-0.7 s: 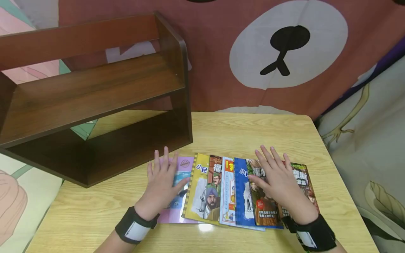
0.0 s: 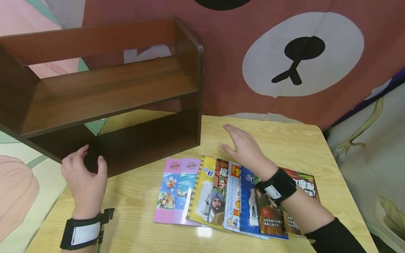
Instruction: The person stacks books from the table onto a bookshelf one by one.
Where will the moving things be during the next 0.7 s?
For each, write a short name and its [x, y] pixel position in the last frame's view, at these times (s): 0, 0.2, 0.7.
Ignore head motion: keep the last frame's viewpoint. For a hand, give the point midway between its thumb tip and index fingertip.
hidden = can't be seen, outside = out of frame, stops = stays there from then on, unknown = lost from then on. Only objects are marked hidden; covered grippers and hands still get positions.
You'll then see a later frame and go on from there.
left hand: [94, 152] [65, 161] [59, 158]
right hand: [224, 136] [215, 129] [196, 117]

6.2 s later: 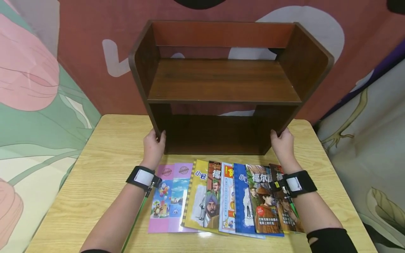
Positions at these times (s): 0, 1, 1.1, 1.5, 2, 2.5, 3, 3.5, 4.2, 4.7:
red illustrated detective book: [288, 200] [288, 200] [288, 200] [288, 200] [288, 200] [293, 196] [285, 191] [278, 187] [256, 180] [237, 183]
left hand: [166, 130] [166, 133] [165, 135] [164, 142] [188, 162] [213, 190] unknown
right hand: [276, 128] [277, 128] [276, 129] [275, 136] [273, 161] [277, 186] [266, 185] [262, 184] [245, 185] [230, 194]

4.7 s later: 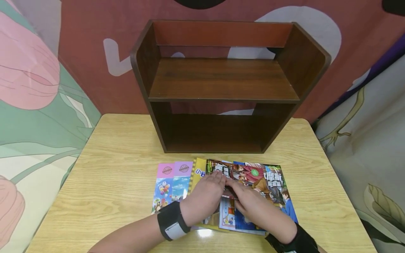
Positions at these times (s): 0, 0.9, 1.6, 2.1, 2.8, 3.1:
red illustrated detective book: [237, 179] [229, 179] [225, 172] [233, 148] [234, 97] [231, 98]
left hand: [224, 185] [213, 183] [211, 172] [217, 157] [218, 106] [215, 104]
right hand: [230, 191] [247, 189] [251, 175] [261, 152] [260, 104] [255, 102]

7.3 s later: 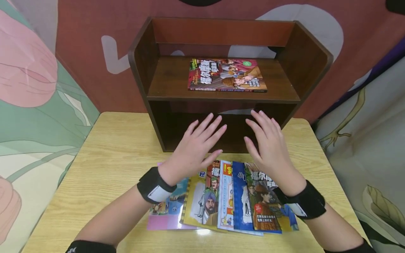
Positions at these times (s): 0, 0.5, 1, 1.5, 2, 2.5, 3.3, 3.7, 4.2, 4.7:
green and brown illustrated detective book: [269, 197] [269, 197] [268, 195] [259, 193] [252, 190] [248, 190] [242, 186] [233, 183] [225, 179] [221, 179]
left hand: [226, 140] [215, 175] [210, 184] [214, 186] [225, 181] [224, 179] [222, 184] [216, 185] [209, 191] [213, 186]
right hand: [248, 129] [248, 171] [255, 195] [247, 194] [239, 194] [238, 196] [237, 194] [237, 193] [243, 188] [240, 186]

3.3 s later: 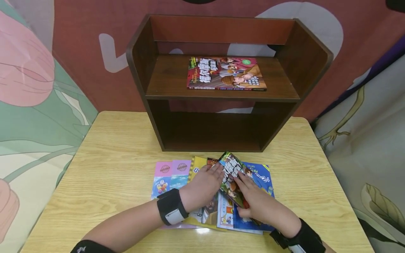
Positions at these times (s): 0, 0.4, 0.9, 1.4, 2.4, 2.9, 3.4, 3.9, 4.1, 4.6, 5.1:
green and brown illustrated detective book: [242, 185] [232, 182] [225, 178] [221, 178] [217, 178] [216, 172] [220, 157] [219, 145] [219, 145] [217, 146] [216, 142]
left hand: [222, 183] [215, 184] [208, 190] [212, 185] [207, 184] [208, 175] [210, 161] [211, 147] [211, 145] [208, 148] [212, 151]
right hand: [236, 194] [237, 192] [242, 188] [239, 185] [237, 184] [239, 174] [239, 159] [236, 147] [235, 146] [229, 149] [227, 149]

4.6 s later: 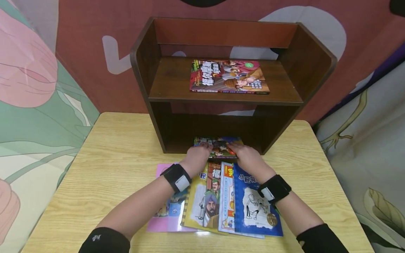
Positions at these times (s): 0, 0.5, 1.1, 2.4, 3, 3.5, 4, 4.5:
green and brown illustrated detective book: [219, 148] [218, 145] [218, 145] [217, 136] [218, 133] stops
left hand: [209, 150] [214, 153] [216, 152] [214, 143] unknown
right hand: [231, 151] [229, 151] [226, 151] [225, 142] stops

